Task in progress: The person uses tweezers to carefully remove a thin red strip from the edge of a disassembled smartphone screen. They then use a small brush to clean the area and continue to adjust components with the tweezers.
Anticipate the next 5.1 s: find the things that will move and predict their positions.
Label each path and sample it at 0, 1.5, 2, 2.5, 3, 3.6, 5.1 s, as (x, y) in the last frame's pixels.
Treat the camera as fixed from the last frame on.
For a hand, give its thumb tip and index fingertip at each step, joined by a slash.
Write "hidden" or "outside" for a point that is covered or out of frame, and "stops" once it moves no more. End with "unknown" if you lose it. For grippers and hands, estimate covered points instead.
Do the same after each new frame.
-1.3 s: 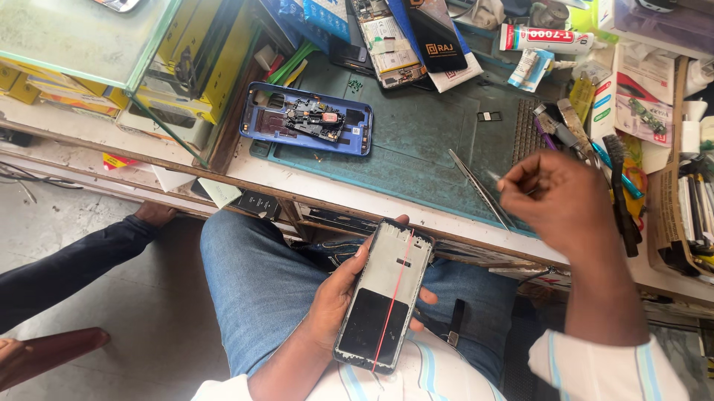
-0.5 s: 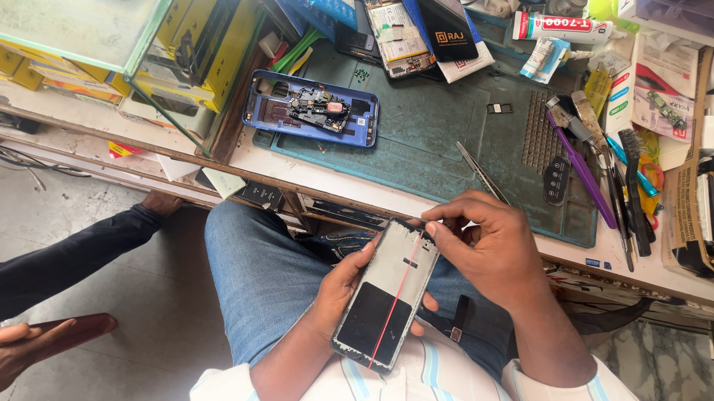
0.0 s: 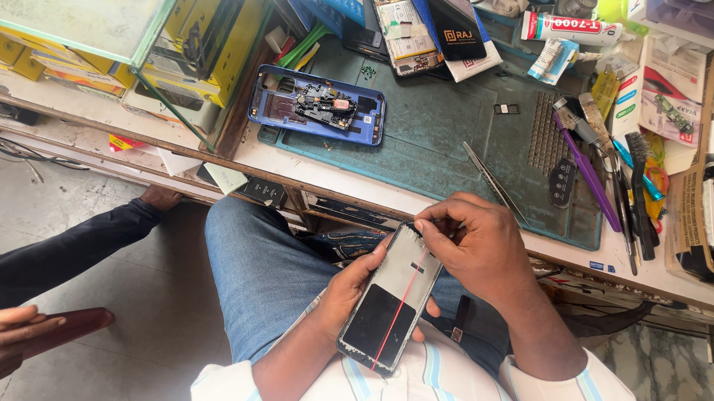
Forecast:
phone frame with red band: (392, 299) (394, 301) (395, 302) (393, 302) (393, 302) (392, 294) (410, 279)
left hand: (377, 245)/(421, 247) (384, 246)/(421, 235) (386, 247)/(421, 234) (385, 245)/(417, 235) (386, 245)/(419, 238) (380, 239)/(421, 230) (311, 209)/(432, 221)
right hand: (422, 226)/(421, 220) (425, 226)/(427, 220) (424, 228)/(428, 223) (421, 227)/(426, 222) (419, 230)/(422, 222) (418, 221)/(418, 211) (465, 232)/(464, 216)

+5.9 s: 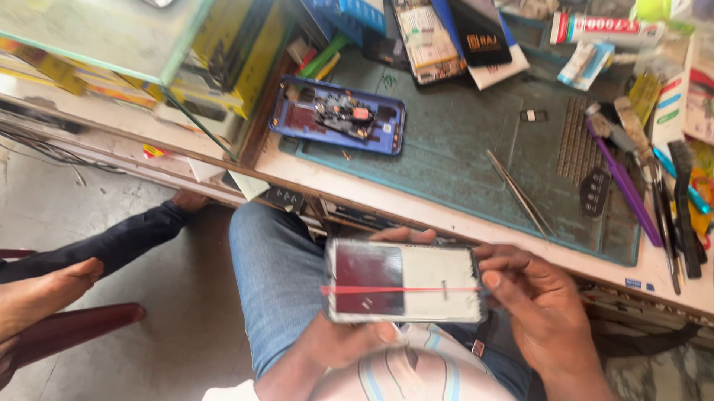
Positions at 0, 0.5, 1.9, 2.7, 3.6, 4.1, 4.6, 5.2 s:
phone frame with red band: (403, 282) (358, 279) (381, 297) (384, 300) (393, 299) (395, 302) (391, 297) (385, 295)
small metal blade: hidden (433, 290) (435, 277) (399, 231) hidden hidden (425, 310) (455, 321)
left hand: (387, 337)/(396, 240) (345, 293)/(373, 236) (344, 283)/(397, 243) (357, 293)/(402, 252) (373, 300)/(403, 251) (378, 299)/(402, 257) (374, 294)/(403, 262) (362, 287)/(395, 250)
right hand: (494, 277)/(489, 265) (452, 299)/(447, 288) (447, 284)/(445, 274) (407, 234)/(404, 223) (407, 240)/(403, 229) (421, 280)/(420, 266) (442, 331)/(437, 317) (468, 328)/(462, 317)

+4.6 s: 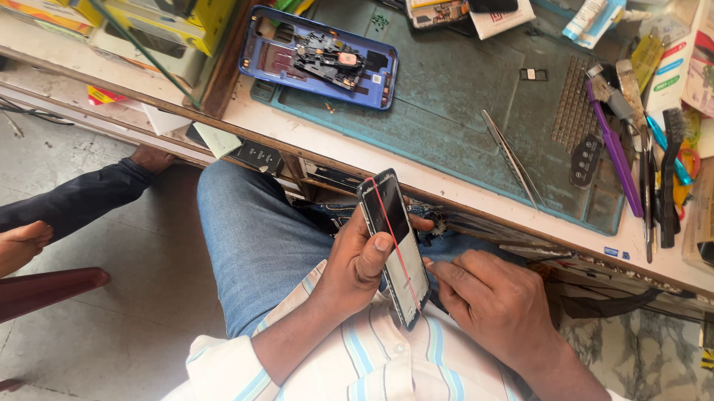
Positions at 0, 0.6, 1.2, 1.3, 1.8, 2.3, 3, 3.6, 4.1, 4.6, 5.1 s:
phone frame with red band: (393, 248) (386, 246) (374, 257) (371, 257) (363, 256) (370, 256) (359, 252) (360, 253) (371, 258) (382, 263) (383, 262)
small metal blade: (425, 263) (455, 275) (405, 180) (405, 181) (419, 196) (403, 185) (398, 184) (403, 187) (408, 189) hidden hidden
left hand: (378, 244)/(405, 213) (365, 235)/(397, 201) (337, 209)/(404, 225) (335, 208)/(402, 223) (326, 202)/(399, 195) (339, 200)/(406, 239) (330, 192)/(399, 219) (331, 188)/(397, 223) (350, 209)/(395, 214) (357, 217)/(403, 200) (361, 217)/(400, 207)
right hand: (441, 284)/(437, 270) (468, 282)/(463, 271) (416, 182)/(413, 171) (413, 181)/(411, 172) (427, 211)/(433, 205) (415, 192)/(413, 179) (407, 191)/(407, 179) (412, 203)/(411, 187) (416, 195)/(416, 184) (408, 200)/(410, 186) (430, 186)/(428, 177)

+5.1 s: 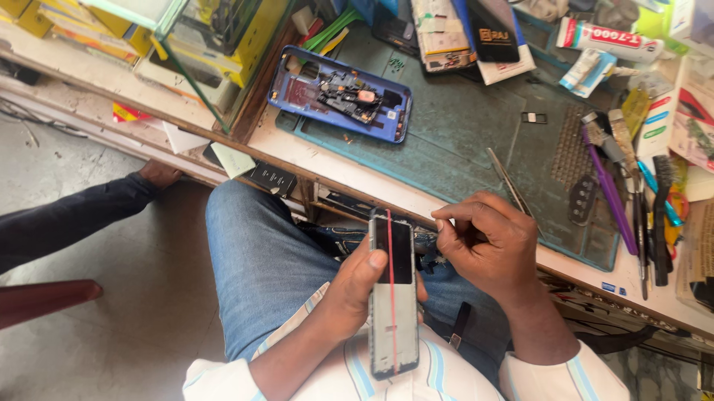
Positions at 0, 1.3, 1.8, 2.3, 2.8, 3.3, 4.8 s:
phone frame with red band: (394, 293) (439, 256) (444, 270) (447, 266) (448, 267) (447, 263) (450, 259)
metal tweezers: (511, 185) (570, 185) (499, 209) (498, 215) (495, 215) (494, 215) (509, 223)
left hand: (377, 249)/(409, 239) (427, 283)/(427, 198) (434, 292)/(428, 203) (439, 290)/(425, 204) (437, 287)/(425, 207) (438, 284)/(429, 204) (448, 281)/(427, 193)
right hand: (440, 220)/(439, 212) (529, 211)/(541, 180) (451, 204)/(449, 196) (445, 209)/(445, 203) (440, 211)/(442, 201) (436, 210)/(443, 202) (451, 220)/(457, 209)

